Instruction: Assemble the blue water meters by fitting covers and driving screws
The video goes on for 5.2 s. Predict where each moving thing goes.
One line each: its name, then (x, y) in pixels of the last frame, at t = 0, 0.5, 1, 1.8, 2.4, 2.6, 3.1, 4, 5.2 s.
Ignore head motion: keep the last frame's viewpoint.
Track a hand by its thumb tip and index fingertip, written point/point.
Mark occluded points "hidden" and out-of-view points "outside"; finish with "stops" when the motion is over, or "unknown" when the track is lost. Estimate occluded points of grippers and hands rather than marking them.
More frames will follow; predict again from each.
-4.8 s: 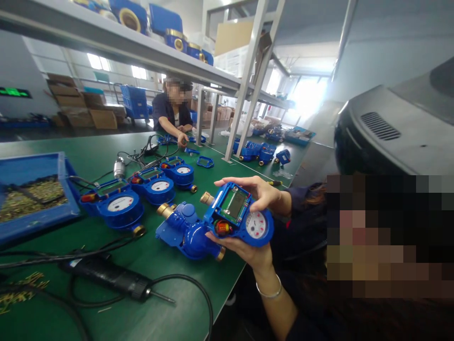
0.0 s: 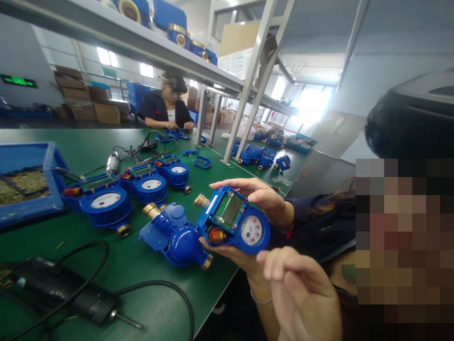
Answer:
blue water meter with brass fittings: (236, 222) (233, 222) (228, 227) (226, 234) (193, 237) (161, 248) outside outside outside
right hand: (284, 274)/(279, 268) (258, 219)/(250, 206) unknown

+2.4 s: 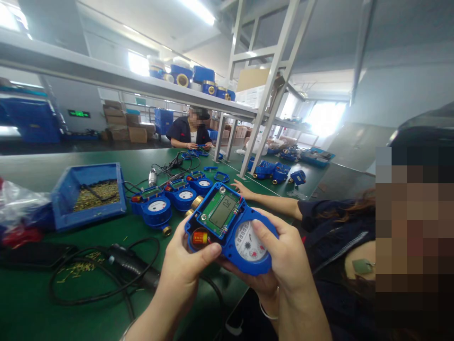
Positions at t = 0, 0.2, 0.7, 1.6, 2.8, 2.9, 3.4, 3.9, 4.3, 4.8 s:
blue water meter with brass fittings: (232, 230) (215, 234) (100, 313) outside outside outside outside outside stops
left hand: (221, 239)/(202, 211) (197, 247)/(180, 212) (31, 313)/(59, 276) outside/(2, 306) outside/(20, 328) outside/(18, 330) outside/(13, 331) outside/(10, 333) outside/(10, 335) outside/(12, 334)
right hand: (252, 219)/(248, 211) (237, 224)/(234, 212) (118, 308)/(140, 276) outside/(107, 312) (49, 311)/(78, 279) (38, 320)/(57, 288) (36, 323)/(55, 294) (36, 322)/(54, 294) (30, 326)/(55, 293) (35, 324)/(56, 293)

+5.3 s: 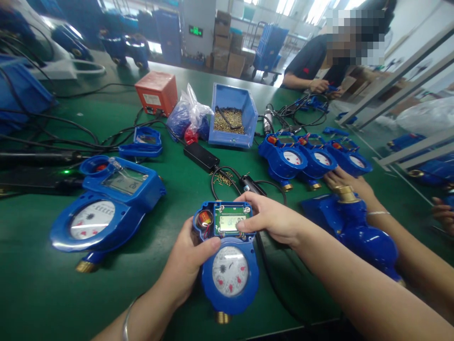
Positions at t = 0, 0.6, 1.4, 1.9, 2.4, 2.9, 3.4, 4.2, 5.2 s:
blue water meter with brass fittings: (228, 251) (228, 251) (210, 250) (208, 244) (206, 240) (204, 244) (204, 265) (209, 249) (209, 249)
blue meter cover with clear window: (145, 138) (145, 138) (145, 138) (145, 138) (144, 134) (168, 115) (308, 243) (298, 302) (268, 272)
left hand: (224, 235)/(212, 214) (223, 236)/(212, 215) (205, 230)/(197, 214) (193, 228)/(192, 207) (179, 233)/(184, 200) (180, 234)/(176, 199) (210, 287)/(189, 236) (270, 260)/(279, 254) (242, 245)/(242, 248)
right hand: (236, 227)/(235, 207) (248, 224)/(240, 200) (246, 216)/(236, 202) (225, 173)/(222, 173) (152, 147)/(154, 143) (178, 119)/(178, 114) (289, 228)/(273, 217) (269, 283)/outside (279, 287)/(254, 284)

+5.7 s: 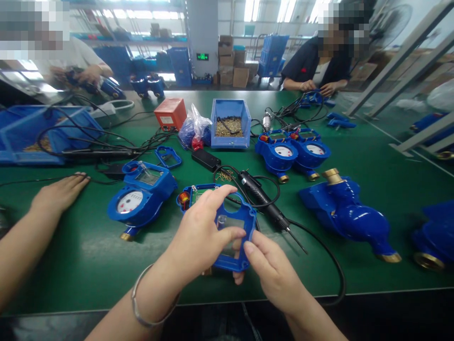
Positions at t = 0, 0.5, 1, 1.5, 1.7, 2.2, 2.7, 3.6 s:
blue water meter with brass fittings: (196, 202) (196, 202) (196, 202) (196, 202) (196, 202) (196, 202) (199, 210) (204, 222)
blue meter cover with clear window: (233, 234) (247, 229) (240, 234) (233, 236) (232, 235) (203, 283) (186, 183) (186, 188)
left hand: (234, 226)/(235, 189) (198, 200)/(199, 210) (227, 241)/(232, 186) (229, 213)/(229, 190) (238, 244)/(229, 187) (191, 277)/(191, 252) unknown
right hand: (242, 240)/(234, 251) (258, 234)/(249, 245) (252, 241)/(245, 253) (249, 240)/(243, 252) (245, 239)/(243, 256) outside/(200, 271) (206, 204)/(204, 177) (206, 211)/(197, 186)

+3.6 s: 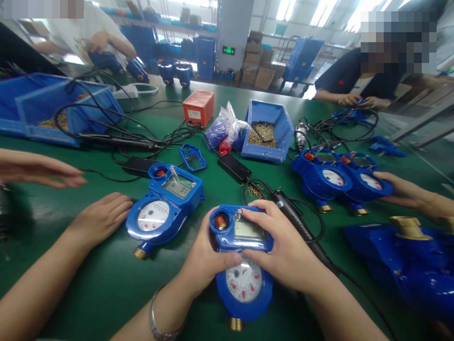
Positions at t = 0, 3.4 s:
blue water meter with brass fittings: (243, 262) (252, 277)
left hand: (242, 252)/(225, 211) (241, 267)/(239, 269)
right hand: (246, 248)/(239, 213) outside/(303, 334)

